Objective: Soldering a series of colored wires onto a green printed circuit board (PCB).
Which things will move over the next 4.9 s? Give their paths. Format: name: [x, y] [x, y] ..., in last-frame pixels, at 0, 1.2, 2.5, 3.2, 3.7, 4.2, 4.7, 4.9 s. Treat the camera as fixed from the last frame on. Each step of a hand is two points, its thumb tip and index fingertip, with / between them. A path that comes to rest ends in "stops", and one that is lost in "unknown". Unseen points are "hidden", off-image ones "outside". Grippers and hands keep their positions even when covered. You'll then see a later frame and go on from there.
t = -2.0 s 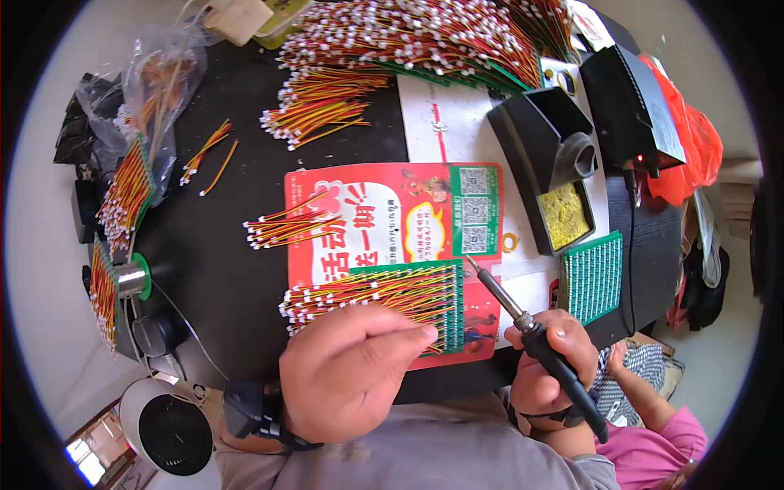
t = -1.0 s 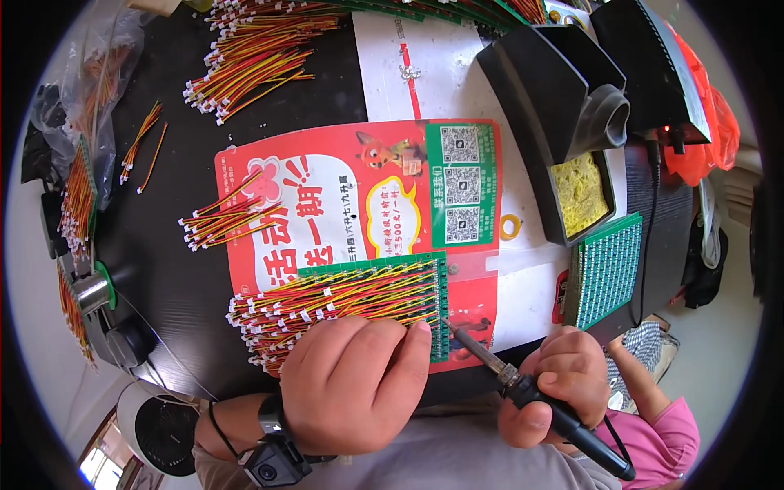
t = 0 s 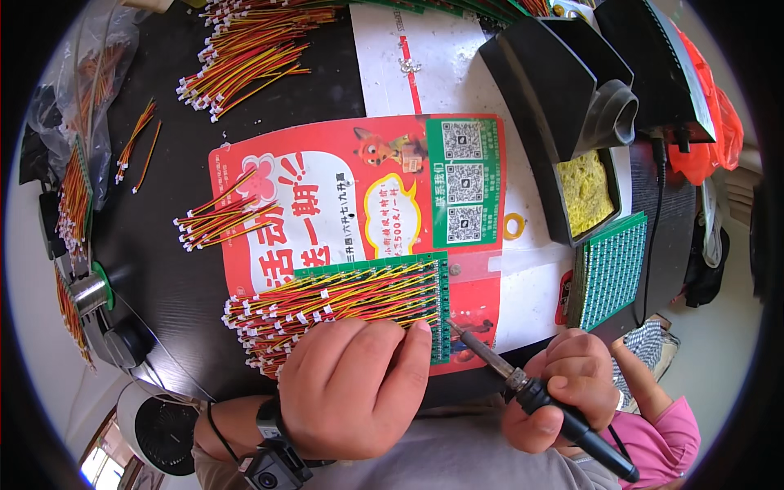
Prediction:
right hand: [502, 409]/[545, 386] [512, 416]/[555, 381] [512, 415]/[554, 379] [512, 410]/[550, 373] [515, 416]/[554, 379] [508, 409]/[548, 376] [508, 418]/[547, 385] [522, 421]/[558, 382]

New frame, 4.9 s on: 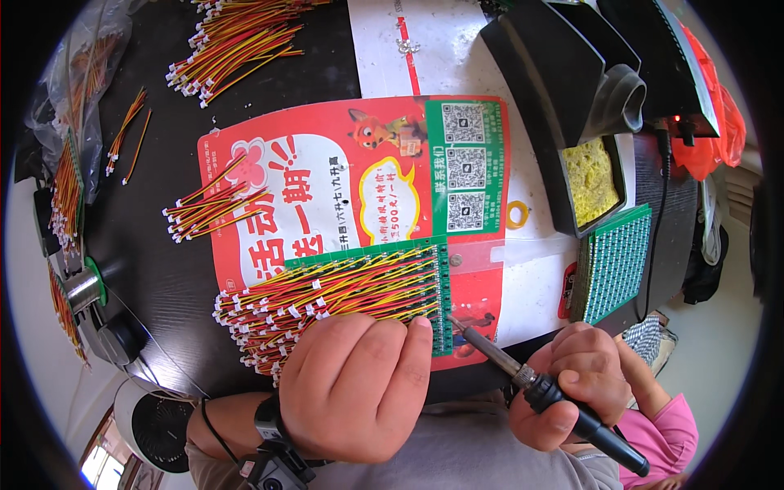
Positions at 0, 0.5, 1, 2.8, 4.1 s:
black soldering iron: [548, 394] [563, 388] [563, 382] [542, 397] [543, 399]
red and yellow wire with white plug: hidden hidden [237, 182] [410, 325] [411, 326]
left hand: [405, 353]/[412, 328] [364, 351]/[379, 346] [199, 203]/[195, 192] [404, 346]/[410, 335] [404, 351]/[413, 334]
right hand: [527, 421]/[564, 380] [557, 390]/[577, 359] [562, 380]/[573, 353] [511, 405]/[550, 381] [508, 409]/[551, 382]

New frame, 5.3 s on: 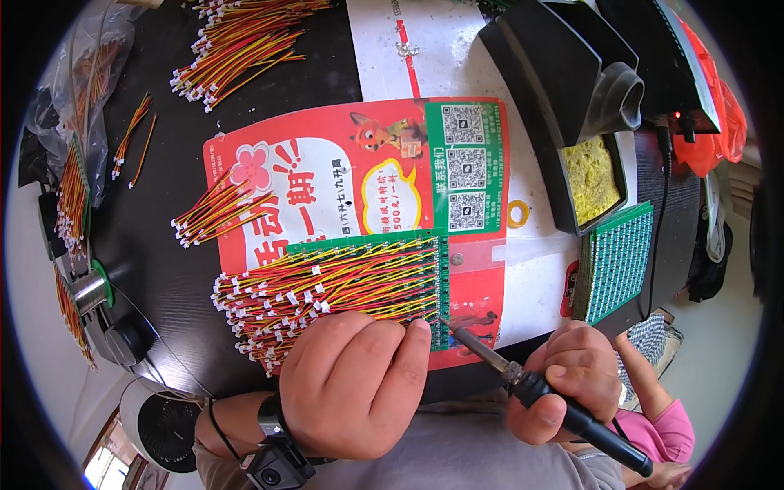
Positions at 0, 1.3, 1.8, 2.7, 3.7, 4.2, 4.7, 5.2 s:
black soldering iron: [543, 394] [558, 392] [559, 379] [555, 387] [543, 397] [538, 397] [538, 396] [544, 399]
red and yellow wire with white plug: hidden hidden [221, 191] [447, 437] [410, 327] stops
left hand: [404, 346]/[412, 327] [397, 345]/[412, 331] [181, 232]/[179, 209] [401, 396]/[420, 406] [400, 353]/[413, 334] [396, 352]/[405, 331] stops
right hand: [508, 407]/[551, 374] [547, 407]/[573, 369] [553, 383]/[570, 351] [524, 378]/[559, 359] [512, 401]/[549, 381] [503, 403]/[546, 380] [503, 404]/[546, 379] [515, 409]/[553, 382]

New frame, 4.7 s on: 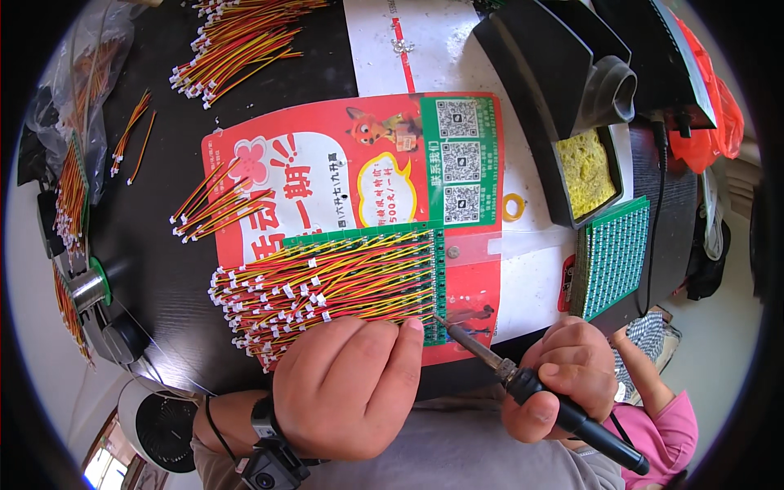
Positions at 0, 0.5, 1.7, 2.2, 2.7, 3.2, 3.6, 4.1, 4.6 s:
black soldering iron: [537, 391] [543, 394] [542, 394] [540, 394] [539, 393] [544, 396] [560, 384] [563, 379] [577, 339]
red and yellow wire with white plug: [206, 187] [206, 187] [206, 187] [206, 187] [206, 187] [206, 187] [206, 187] [218, 184] [189, 165]
left hand: [390, 343]/[405, 323] [390, 346]/[408, 324] [396, 354]/[409, 331] [398, 354]/[407, 332] [397, 356]/[406, 330] [395, 354]/[403, 328] [377, 345]/[387, 337] [183, 218]/[182, 198] [165, 205]/[159, 202]
right hand: [501, 399]/[544, 373] [514, 403]/[552, 377] [515, 406]/[551, 376] [510, 401]/[547, 376] [508, 401]/[546, 375] [522, 416]/[558, 379] [558, 401]/[579, 359] [561, 384]/[574, 347] [602, 345]/[594, 318]

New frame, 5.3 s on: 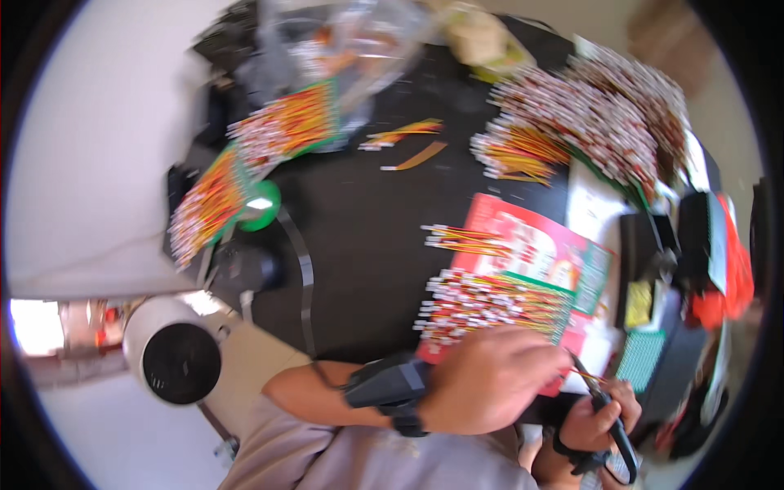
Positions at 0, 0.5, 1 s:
red and yellow wire with white plug: [583, 374] [542, 387] [531, 372]
left hand: [545, 376]/[556, 361] [520, 377]/[545, 371] [511, 366]/[539, 358]
right hand: [613, 407]/[613, 396] [583, 413]/[601, 404] [580, 417]/[599, 406]

